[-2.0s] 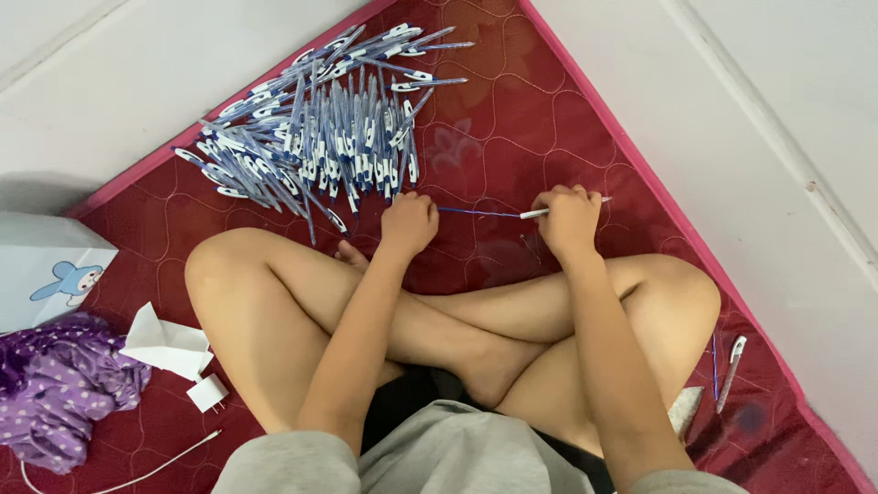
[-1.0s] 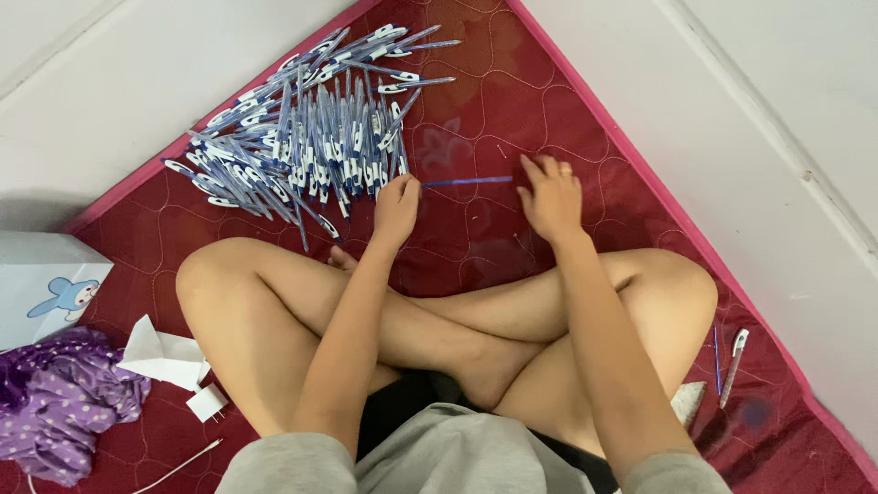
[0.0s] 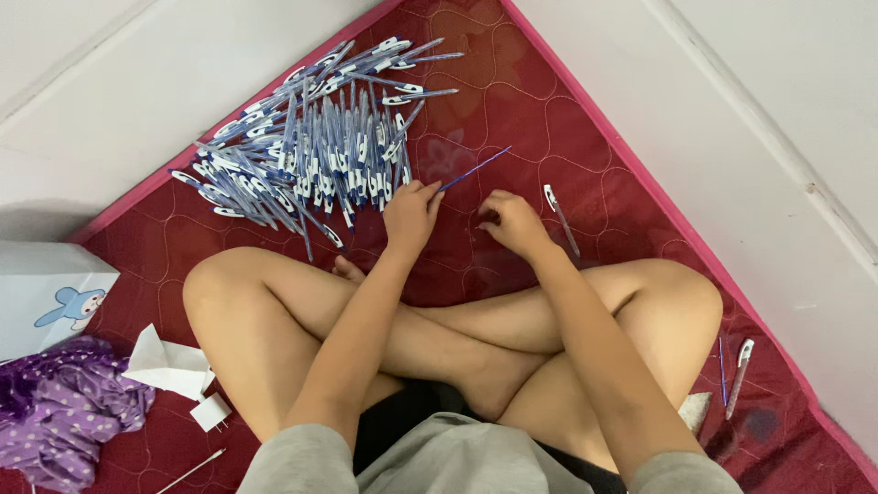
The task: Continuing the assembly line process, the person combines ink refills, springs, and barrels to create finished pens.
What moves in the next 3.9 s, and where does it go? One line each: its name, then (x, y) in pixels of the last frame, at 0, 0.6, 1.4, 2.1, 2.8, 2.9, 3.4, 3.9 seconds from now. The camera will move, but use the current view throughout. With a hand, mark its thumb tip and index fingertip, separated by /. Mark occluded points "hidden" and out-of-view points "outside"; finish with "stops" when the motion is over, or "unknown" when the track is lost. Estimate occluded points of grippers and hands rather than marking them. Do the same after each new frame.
clear pen barrel with white clip: hidden hidden hidden hidden hidden hidden (452, 240) (492, 231)
thin blue ink refill: (483, 165) (492, 173) (502, 170) stops
short dark blue pen plunger: (449, 185) (454, 197) (444, 195) (438, 214) stops
left hand: (444, 192)/(441, 186) (454, 211)/(443, 194) (440, 207)/(431, 203) (395, 207)/(381, 213) (405, 208)/(390, 218) (401, 210)/(390, 219) (445, 245)/(440, 235) (470, 229)/(464, 232)
right hand: (485, 226)/(479, 215) (474, 215)/(473, 177) (451, 248)/(449, 236) (507, 250)/(508, 243) (506, 241)/(503, 234) (507, 240)/(503, 232) (467, 246)/(466, 206) (488, 228)/(492, 238)

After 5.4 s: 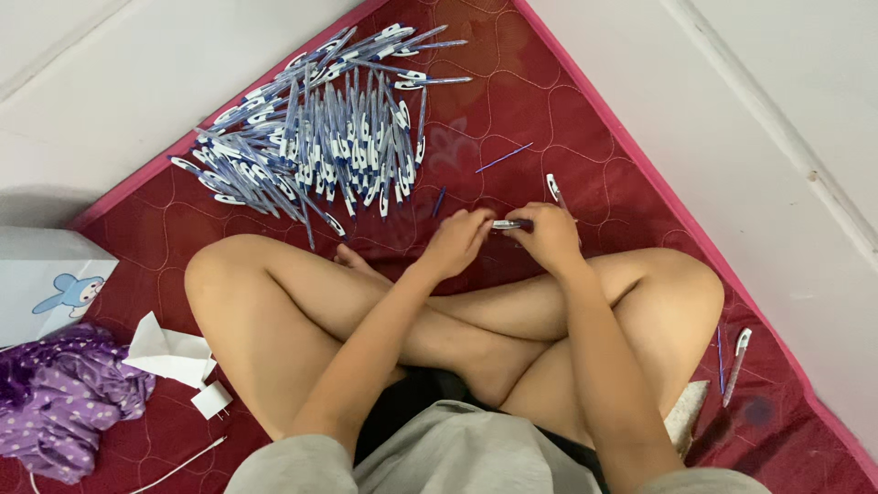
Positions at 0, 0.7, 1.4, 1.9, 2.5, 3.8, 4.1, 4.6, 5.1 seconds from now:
clear pen barrel with white clip: (524, 225) (547, 218) (567, 198) stops
clear pen barrel with white clip: hidden hidden hidden hidden (480, 220) (556, 220) (555, 220) (587, 197) (592, 196)
thin blue ink refill: hidden (472, 219) (486, 154) (482, 162) stops
thin blue ink refill: hidden hidden hidden hidden hidden (472, 206) (468, 205) (489, 146) (488, 151)
short dark blue pen plunger: hidden hidden hidden hidden hidden (429, 203) (429, 202) (459, 162) (450, 150)
left hand: (492, 222)/(492, 218) (454, 209)/(449, 214) (485, 163)/(463, 145) (416, 202)/(395, 193) (450, 227)/(439, 222) (413, 201)/(415, 208) (413, 198)/(412, 208) (454, 163)/(452, 162) (440, 150)/(435, 157)
right hand: (509, 232)/(505, 221) (534, 218)/(526, 224) (570, 199)/(575, 185) (559, 200)/(573, 187) (483, 217)/(481, 181) (524, 217)/(524, 207) (523, 221)/(520, 219) (566, 196)/(572, 186) (571, 206)/(578, 191)

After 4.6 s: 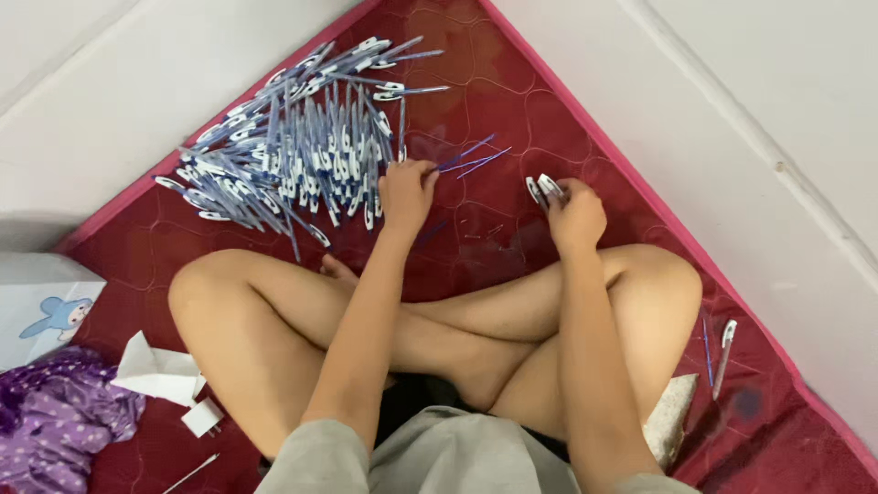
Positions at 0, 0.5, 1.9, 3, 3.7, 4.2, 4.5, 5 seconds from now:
clear pen barrel with white clip: hidden hidden (478, 214) (526, 215) (554, 212) (576, 195) (567, 195) (567, 195)
thin blue ink refill: hidden hidden hidden (457, 210) (464, 155) (468, 154) (468, 153) (467, 160)
short dark blue pen plunger: hidden hidden hidden (421, 209) (434, 180) (445, 158) (441, 151) (426, 210)
left hand: (436, 169)/(435, 168) (421, 156)/(417, 163) (455, 218)/(451, 210) (406, 206)/(412, 221) (412, 174)/(420, 186) (440, 158)/(436, 149) (435, 149)/(428, 144) (422, 219)/(415, 214)
right hand: (549, 197)/(555, 186) (555, 206)/(561, 191) (463, 221)/(465, 208) (512, 210)/(503, 206) (551, 205)/(545, 208) (568, 203)/(571, 189) (557, 203)/(569, 191) (554, 201)/(571, 190)

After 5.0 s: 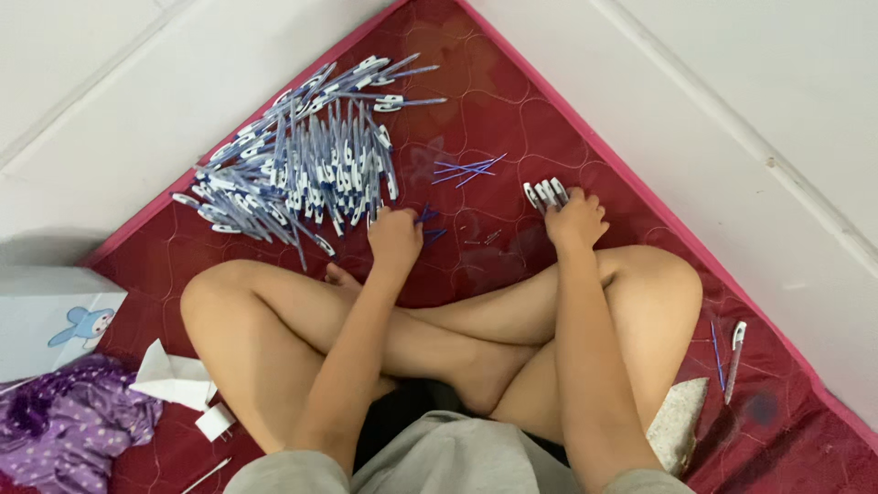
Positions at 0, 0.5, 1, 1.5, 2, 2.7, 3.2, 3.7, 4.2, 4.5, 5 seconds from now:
clear pen barrel with white clip: hidden hidden (436, 231) (452, 240) (492, 214) (510, 215) (551, 192) stops
clear pen barrel with white clip: hidden hidden (386, 147) (386, 147) (386, 147) (386, 147) (386, 147) (386, 147) (386, 147) (386, 147) (402, 189)
thin blue ink refill: hidden hidden hidden hidden (466, 217) (458, 199) (464, 169) (464, 155) stops
short dark blue pen plunger: hidden hidden hidden hidden (422, 220) (419, 211) (439, 178) (430, 150) (424, 215) hidden hidden
left hand: (422, 226)/(415, 221) (395, 186)/(378, 187) (444, 234)/(438, 229) (456, 229)/(460, 247) (400, 219)/(412, 230) (396, 212)/(409, 228) (430, 177)/(430, 173) (419, 144)/(415, 148) (425, 227)/(420, 222) (400, 177)/(382, 167) (400, 203)/(391, 210)
right hand: (551, 205)/(569, 193) (554, 204)/(574, 188) (452, 235)/(449, 203) (477, 243)/(475, 239) (509, 224)/(509, 213) (527, 220)/(524, 217) (563, 209)/(566, 194) (553, 207)/(565, 191) (546, 208)/(567, 191) (545, 208)/(566, 188) (507, 199)/(513, 193)

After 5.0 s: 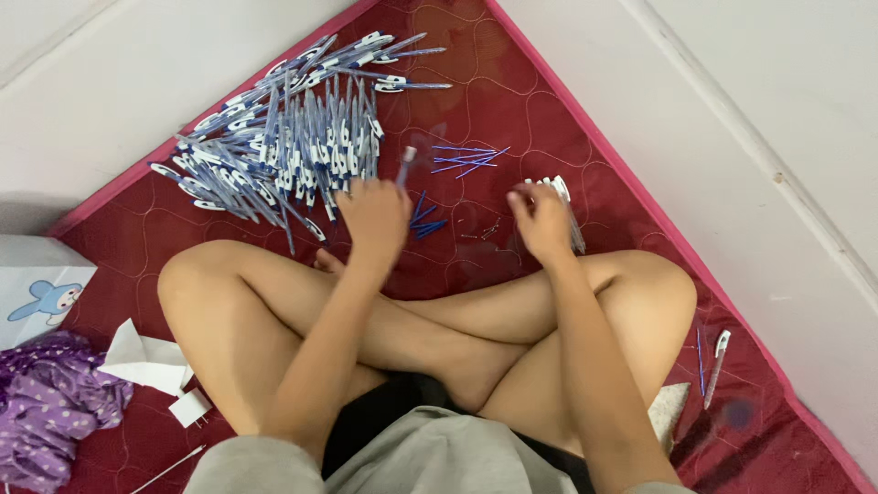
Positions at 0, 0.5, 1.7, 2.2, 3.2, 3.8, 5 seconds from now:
clear pen barrel with white clip: (402, 177) (491, 221) (525, 216) (528, 224) (568, 190) (564, 201) (564, 201)
clear pen barrel with white clip: hidden hidden hidden hidden hidden (374, 185) (466, 235)
thin blue ink refill: hidden hidden (472, 223) (446, 207) (464, 179) stops
left hand: (398, 191)/(388, 197) (454, 208)/(457, 208) (440, 204)/(450, 211) (422, 205)/(425, 204) (392, 196)/(370, 189) (365, 191)/(363, 196) (456, 227)/(451, 243)
right hand: (509, 194)/(515, 188) (481, 223)/(482, 223) (517, 219)/(509, 215) (523, 218)/(513, 221) (560, 197)/(576, 183) (552, 202)/(579, 175) (475, 237)/(474, 234)

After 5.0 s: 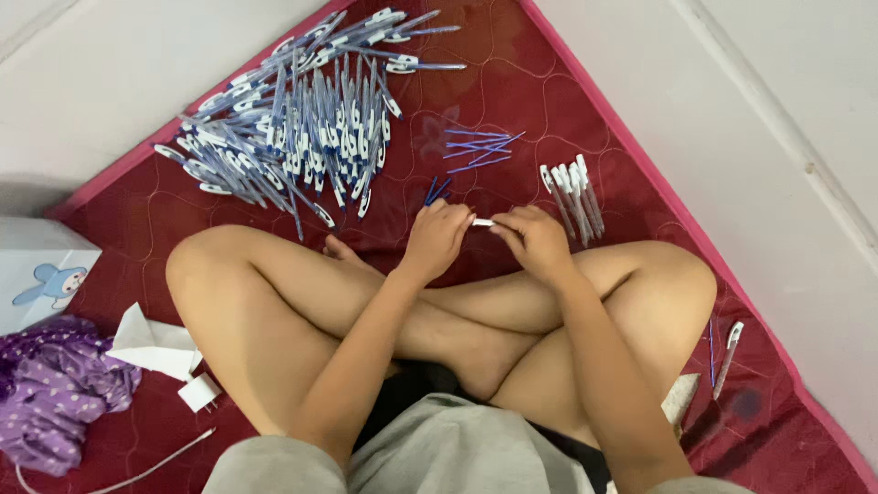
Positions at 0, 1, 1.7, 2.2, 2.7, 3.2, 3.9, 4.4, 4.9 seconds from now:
clear pen barrel with white clip: (497, 224) (570, 194) (559, 211) (618, 176) (610, 188) stops
clear pen barrel with white clip: hidden hidden hidden hidden hidden hidden (492, 223) (504, 224) (553, 206)
thin blue ink refill: hidden (485, 199) (482, 165) (487, 123) (490, 132) stops
short dark blue pen plunger: hidden (449, 202) (439, 177) (457, 130) (433, 197) hidden hidden hidden hidden
left hand: (473, 213)/(466, 230) (435, 193)/(442, 215) (417, 174)/(413, 191) (449, 136)/(442, 135) (432, 194)/(411, 195) (373, 200)/(348, 196) (475, 221)/(467, 205) (462, 205)/(450, 231) (414, 198)/(414, 206)
right hand: (492, 224)/(490, 221) (552, 191)/(548, 195) (551, 197)/(542, 201) (595, 183)/(597, 172) (586, 188)/(596, 174) (578, 186)/(600, 170) (472, 223)/(476, 214) (480, 220)/(477, 217) (527, 211)/(529, 202)

